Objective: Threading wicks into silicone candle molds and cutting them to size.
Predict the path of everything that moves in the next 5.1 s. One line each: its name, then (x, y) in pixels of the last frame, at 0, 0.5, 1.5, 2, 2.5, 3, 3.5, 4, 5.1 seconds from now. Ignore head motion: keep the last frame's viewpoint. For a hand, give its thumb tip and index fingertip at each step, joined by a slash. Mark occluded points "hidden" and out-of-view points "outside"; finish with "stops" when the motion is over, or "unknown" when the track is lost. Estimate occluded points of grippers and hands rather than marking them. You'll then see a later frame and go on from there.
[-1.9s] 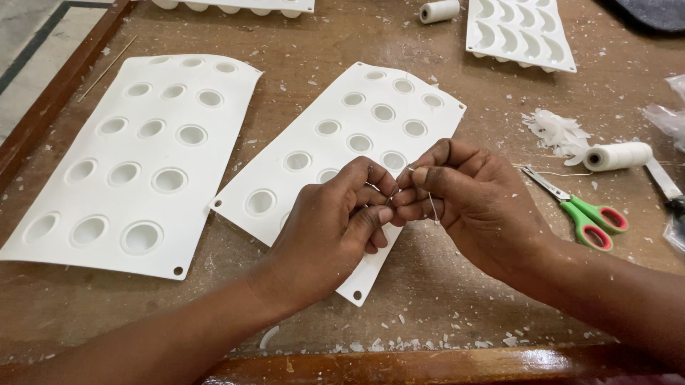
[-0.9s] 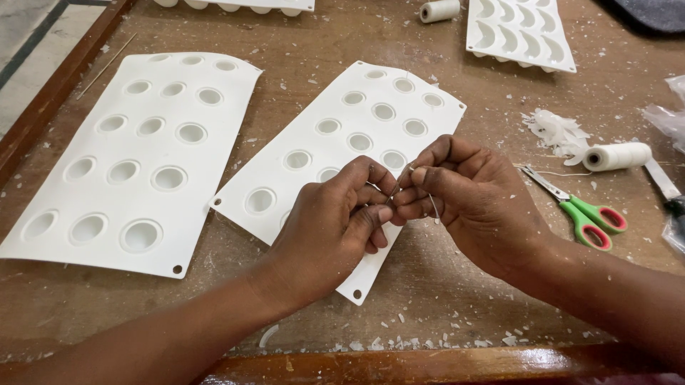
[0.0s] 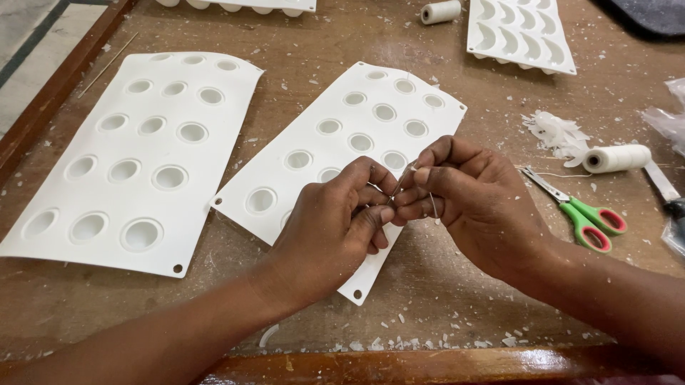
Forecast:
metal sewing needle: (395, 194) (368, 137) (369, 146) (372, 146) (390, 176) stops
short white wick piece: (431, 198) (429, 197) (392, 187) (394, 187) (405, 161) (405, 162) (403, 163) (399, 196) (414, 160)
left hand: (388, 208)/(392, 193) (374, 176)/(385, 160) (393, 185)/(374, 193) (384, 181)/(376, 190) (385, 196)/(378, 171) (385, 196)/(379, 174) (388, 198)/(381, 176) (388, 199)/(380, 176) (377, 191)/(365, 170)
right hand: (423, 172)/(419, 170) (422, 172)/(416, 176) (408, 199)/(394, 193) (412, 183)/(401, 184) (422, 161)/(407, 166) (419, 161)/(406, 168) (417, 160)/(401, 167) (416, 171)/(404, 167) (447, 151)/(439, 129)

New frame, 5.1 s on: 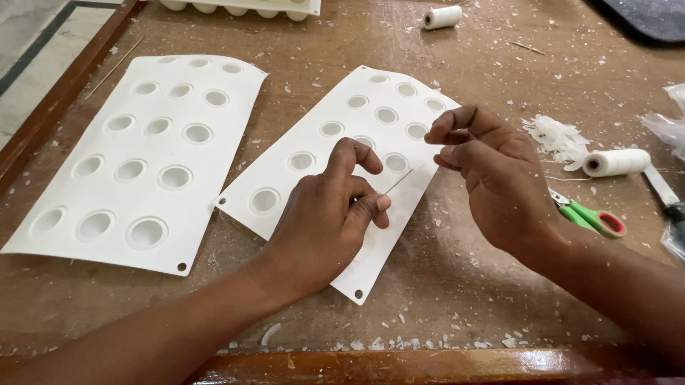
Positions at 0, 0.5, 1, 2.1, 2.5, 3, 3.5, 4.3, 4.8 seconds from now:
metal sewing needle: (395, 184) (393, 178) (392, 177) (387, 176) (394, 181) (389, 176) (396, 183) (382, 176) (376, 178)
short white wick piece: (420, 164) (408, 164) (394, 166) (404, 171) (404, 177) (417, 165) (407, 176) (399, 169) (401, 168)
left hand: (382, 193)/(371, 173) (379, 190)/(368, 166) (377, 187)/(368, 163) (385, 179)/(377, 189) (389, 182)/(378, 190) (386, 178)/(374, 187) (391, 184)/(382, 190) (384, 180)/(376, 183) (368, 169)/(364, 163)
right hand: (452, 155)/(444, 133) (420, 172)/(422, 162) (419, 169)/(419, 160) (419, 171)/(423, 173) (409, 179)/(418, 172) (443, 151)/(435, 142) (419, 175)/(423, 173) (410, 174)/(413, 166) (452, 172)/(427, 154)

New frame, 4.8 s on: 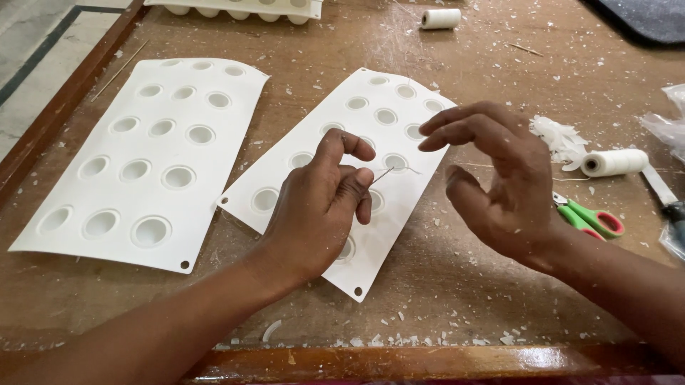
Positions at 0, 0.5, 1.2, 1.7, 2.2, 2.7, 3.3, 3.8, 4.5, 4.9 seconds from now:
white silicone mold with round cavities: (349, 172) (349, 172) (349, 172) (349, 172) (340, 160) (344, 155) (353, 154) (359, 150) stops
metal sewing needle: (379, 178) (386, 183) (385, 191) (349, 212) (311, 178) (307, 192) (320, 186) hidden hidden (276, 198)
short white wick piece: (405, 168) (401, 175) (385, 188) (374, 197) hidden hidden hidden hidden hidden hidden
left hand: (371, 168)/(367, 163) (373, 176)/(368, 159) (379, 175)/(371, 132) (268, 258)/(247, 277) (256, 182)/(258, 169) (263, 180)/(259, 172) (263, 168)/(269, 162) (290, 202)/(284, 164) (285, 203)/(279, 172) (292, 207)/(284, 180)
right hand: (456, 172)/(430, 153) (404, 187)/(407, 177) (392, 201)/(388, 183) (391, 198)/(380, 191) (348, 187)/(344, 178) (346, 213)/(335, 191) (347, 193)/(345, 183) (350, 174)/(339, 171) (352, 179)/(342, 174) (348, 184)/(331, 167)

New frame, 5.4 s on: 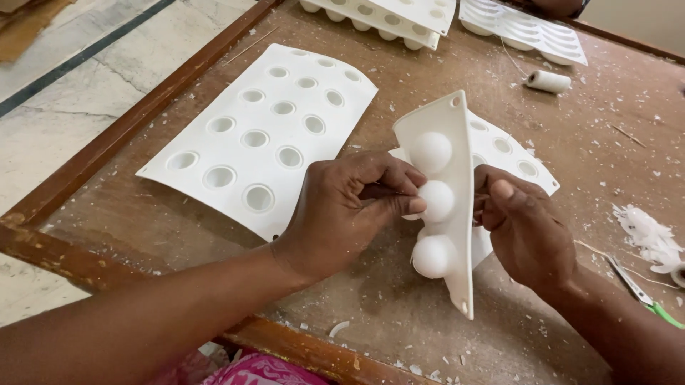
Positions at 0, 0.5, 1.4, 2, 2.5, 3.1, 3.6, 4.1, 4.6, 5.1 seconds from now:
white silicone mold with round cavities: (469, 182) (465, 182) (465, 186) (445, 199) (432, 200) (431, 203) (426, 204) (425, 201) (421, 201) (431, 203)
metal sewing needle: (415, 197) (400, 182) (383, 172) (335, 220) (305, 250) (294, 246) (290, 250) (283, 247) (221, 220) hidden
short white wick piece: hidden hidden (423, 187) (383, 229) (335, 247) (332, 247) (336, 249) (327, 246) (343, 258) (343, 258)
left hand: (420, 206)/(420, 194) (396, 179)/(386, 183) (369, 143)/(358, 144) (335, 240)/(329, 239) (288, 258)/(275, 258) (269, 245)/(266, 250) (269, 247)/(262, 254) (246, 240)/(246, 245) (181, 224)/(169, 223) (348, 278)/(315, 278)
right hand: (488, 194)/(466, 205) (469, 191)/(459, 204) (473, 208)/(445, 214) (419, 258)/(390, 221) (406, 259)/(374, 233) (406, 259)/(377, 243) (402, 260)/(374, 244) (401, 263)/(379, 248) (401, 255)/(367, 231) (399, 268)/(393, 248)

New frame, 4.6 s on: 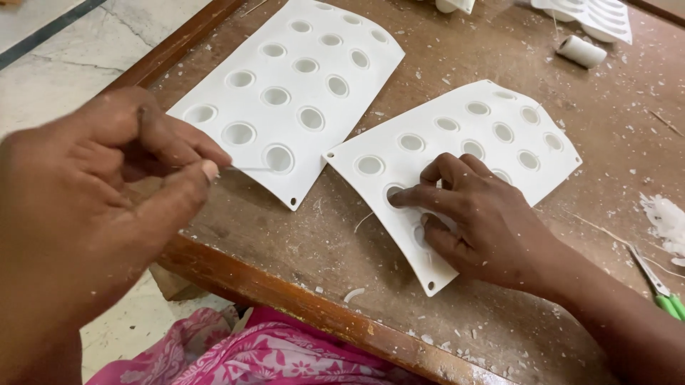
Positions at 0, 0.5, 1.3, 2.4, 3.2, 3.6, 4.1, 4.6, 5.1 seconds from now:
white silicone mold with round cavities: (456, 168) (468, 170) (468, 174) (460, 177) (455, 170) (456, 168) (446, 150) stops
short white wick piece: (365, 219) (365, 219) (365, 219) (403, 215) (375, 155) stops
green and red scissors: (663, 295) (663, 295) (663, 295) (663, 295) (663, 295) (663, 295) (663, 295) outside outside
left hand: (204, 170)/(192, 168) (373, 243)/(337, 241) (390, 213)/(395, 197) (387, 221)/(383, 216) (339, 211)/(313, 207) (366, 181)/(362, 184) (507, 233)/(518, 178) (655, 263)/(631, 254) (666, 262)/(654, 248)
right hand: (429, 223)/(394, 196) (427, 237)/(422, 216) (449, 219)/(454, 203) (416, 223)/(427, 215) (495, 188)/(496, 183) outside outside outside outside

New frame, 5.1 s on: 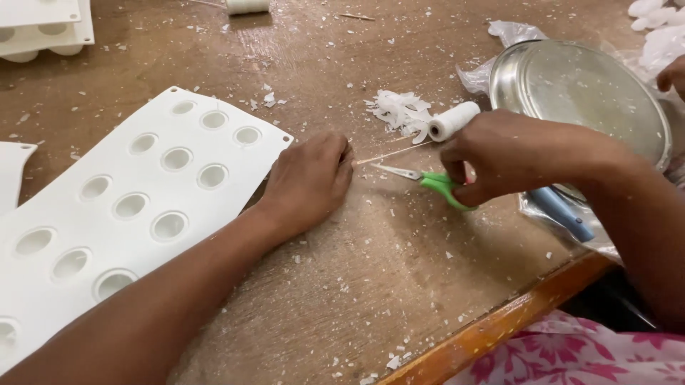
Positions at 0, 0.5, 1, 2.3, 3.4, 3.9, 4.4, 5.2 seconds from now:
green and red scissors: (430, 181) (401, 219) (375, 207) (413, 183) (360, 208) stops
white wick thread length: (385, 155) (383, 151) (378, 151) (369, 157) (243, 289) (240, 279) (233, 292) (243, 270)
left hand: (349, 165)/(338, 159) (342, 159)/(333, 160) (343, 156)/(337, 160) (347, 157)/(339, 158) (164, 315)/(177, 338) (143, 313)/(162, 313) (150, 314)/(159, 324) (155, 330)/(146, 291)
right hand: (458, 204)/(468, 191) (457, 218)/(430, 204) (439, 164)/(407, 212) (432, 199)/(449, 181) (191, 311)/(187, 302) (203, 293)/(202, 286) (186, 314)/(178, 300) (192, 273)/(192, 272)

